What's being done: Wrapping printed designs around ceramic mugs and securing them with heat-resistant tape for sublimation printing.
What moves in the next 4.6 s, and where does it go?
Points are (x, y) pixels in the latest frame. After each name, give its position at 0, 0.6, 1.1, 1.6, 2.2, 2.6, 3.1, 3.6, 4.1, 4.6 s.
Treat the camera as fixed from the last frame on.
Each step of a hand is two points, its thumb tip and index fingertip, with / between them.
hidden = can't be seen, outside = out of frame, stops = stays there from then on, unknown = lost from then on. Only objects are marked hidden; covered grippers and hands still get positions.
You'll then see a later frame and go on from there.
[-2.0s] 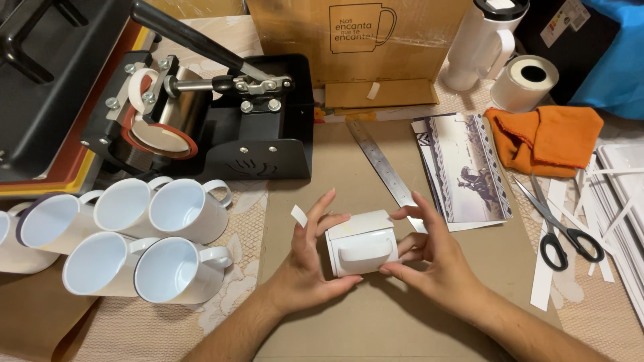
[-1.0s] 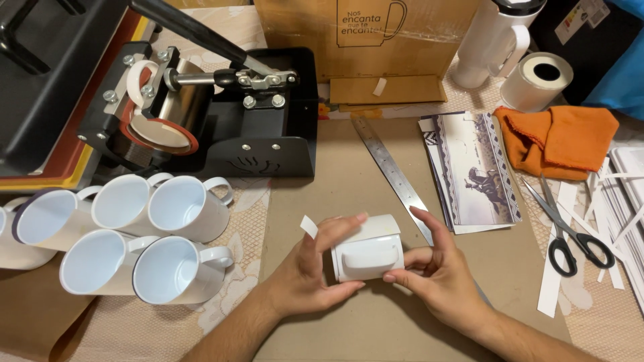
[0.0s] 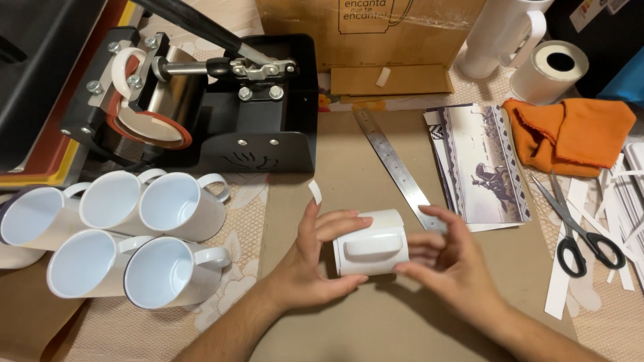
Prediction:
white mug wrapped in transfer paper: (369, 243) (359, 232) (360, 232) (365, 234) (366, 243) (367, 250) (375, 248) (378, 225) (372, 277) (348, 271)
short piece of tape: (315, 191) (313, 157) (314, 157) (316, 158) (339, 191) (351, 212) (382, 184) (414, 157) (349, 221) (443, 183)
left hand: (364, 276)/(313, 202) (358, 257)/(313, 168) (354, 252)/(314, 169) (358, 258)/(315, 169) (364, 272)/(332, 201) (361, 276)/(343, 219) (372, 277)/(327, 218) (382, 343)/(368, 288) (360, 296)/(365, 224) (338, 310)/(362, 226)
right hand: (404, 266)/(424, 210) (381, 244)/(378, 245) (382, 243)/(378, 234) (370, 227)/(382, 209) (377, 250)/(377, 197) (361, 210)/(353, 204) (411, 196)/(418, 172) (409, 237)/(415, 172) (391, 293)/(365, 229) (412, 305)/(458, 202)

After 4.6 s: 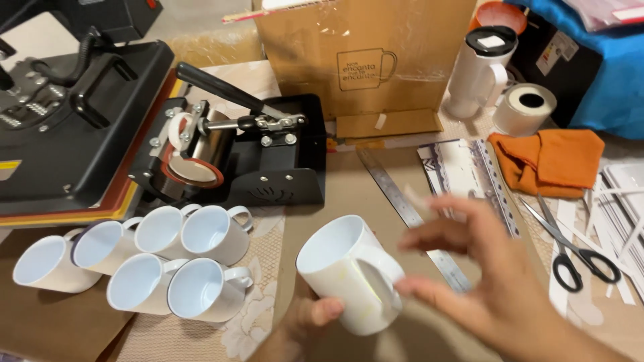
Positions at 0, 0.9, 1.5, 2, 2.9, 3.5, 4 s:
white mug wrapped in transfer paper: (350, 275) (350, 257) (350, 250) (334, 267) (337, 271) (343, 265) (341, 264)
short piece of tape: (415, 196) (398, 189) (395, 185) (387, 177) hidden hidden hidden
left hand: (342, 303)/(362, 240) (342, 277)/(355, 229) (345, 281)/(332, 214) (345, 311)/(311, 227) (352, 316)/(317, 232) (351, 308)/(327, 226) (338, 301)/(319, 225)
right hand: (400, 296)/(427, 210) (375, 277)/(407, 202) (377, 269)/(405, 198) (394, 306)/(392, 308) (378, 294)/(405, 278) (366, 290)/(387, 248) (382, 285)/(383, 248)

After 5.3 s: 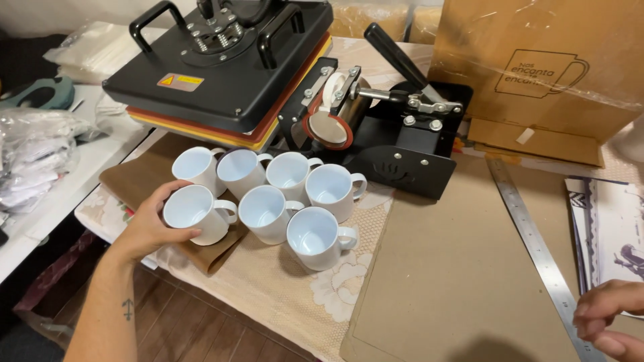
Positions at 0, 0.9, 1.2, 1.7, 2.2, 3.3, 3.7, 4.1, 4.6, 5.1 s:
printed horse design sheet: (619, 236) (619, 236) (619, 236) (630, 246) outside outside outside outside outside outside
left hand: (200, 232)/(192, 184) (329, 238)/(335, 227) (538, 334)/(562, 308) (538, 306)/(548, 281) (541, 288)/(541, 265) outside outside/(643, 286) (643, 309)/(643, 300) (553, 257)/(541, 250) (527, 240)/(525, 241)
right hand: (597, 336)/(582, 308) outside outside outside outside outside outside outside outside (612, 3)/outside

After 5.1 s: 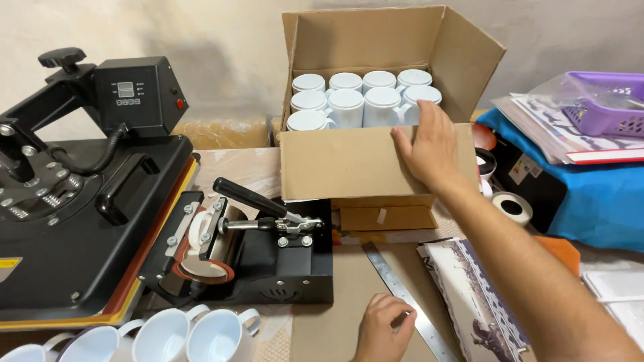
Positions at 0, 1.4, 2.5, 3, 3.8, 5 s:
plain white mug: (309, 122) (302, 121) (418, 45) (482, 341) outside outside
left hand: (415, 313)/(414, 313) (418, 316)/(417, 316) (411, 310)/(411, 313) outside/(452, 342) outside outside
right hand: (396, 130)/(419, 101) (293, 128)/(320, 102) (514, 60)/outside (531, 341)/(495, 330) (396, 224)/(395, 219) (407, 211)/(407, 209)

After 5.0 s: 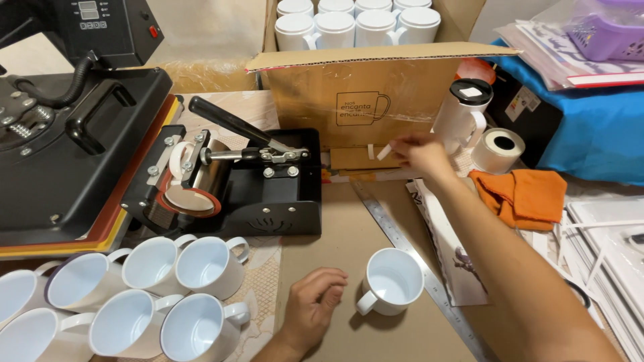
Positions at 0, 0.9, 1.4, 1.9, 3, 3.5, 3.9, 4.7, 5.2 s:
long strip of tape: (384, 152) (478, 257) (474, 234) (476, 236) (459, 255) (453, 238) (472, 255) (560, 115) (497, 213)
white tape backing strip: hidden hidden hidden hidden hidden (636, 156) (531, 213) (536, 176) (536, 176)
left hand: (340, 285)/(346, 285) (454, 255)/(445, 243) (462, 255)/(447, 241) (459, 255)/(458, 257) (456, 260)/(455, 264) (434, 249)/(429, 254) (449, 256)/(444, 266) (399, 223)/(407, 231) (452, 232)/(458, 215)
right hand: (393, 143)/(393, 142) (494, 271)/(496, 238) (470, 251)/(474, 207) (482, 242)/(476, 197) (491, 252)/(463, 253) (626, 241)/outside (497, 249)/(526, 229) (538, 138)/(556, 122) (575, 231)/(519, 209)

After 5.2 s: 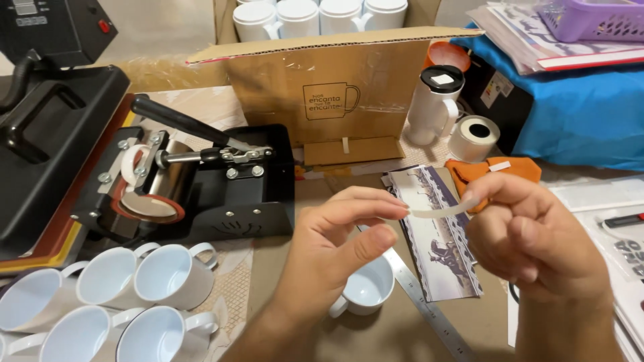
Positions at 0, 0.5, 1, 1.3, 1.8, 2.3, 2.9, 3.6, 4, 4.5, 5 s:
long strip of tape: (441, 210) (416, 213) (414, 216) (401, 205) (380, 202) (392, 218) (386, 208) (367, 202) (370, 204) (370, 206) (372, 200)
black-handled scissors: (553, 274) (553, 274) (553, 274) (553, 274) (553, 274) (532, 261) (488, 307) (383, 262) stops
left hand: (393, 232)/(401, 214) (391, 227)/(390, 217) (388, 223)/(385, 210) (381, 220)/(378, 218) (355, 223)/(350, 217) (359, 225)/(367, 217) (353, 211)/(365, 210) (335, 200)/(346, 203) stops
right hand: (516, 226)/(467, 204) (477, 234)/(432, 209) (475, 242)/(430, 214) (451, 232)/(423, 199) (561, 231)/(566, 206) (526, 288)/(524, 261) (445, 345)/(455, 309) (355, 315)/(384, 296) (356, 324)/(384, 300) (359, 329)/(385, 301) (357, 324)/(387, 301)

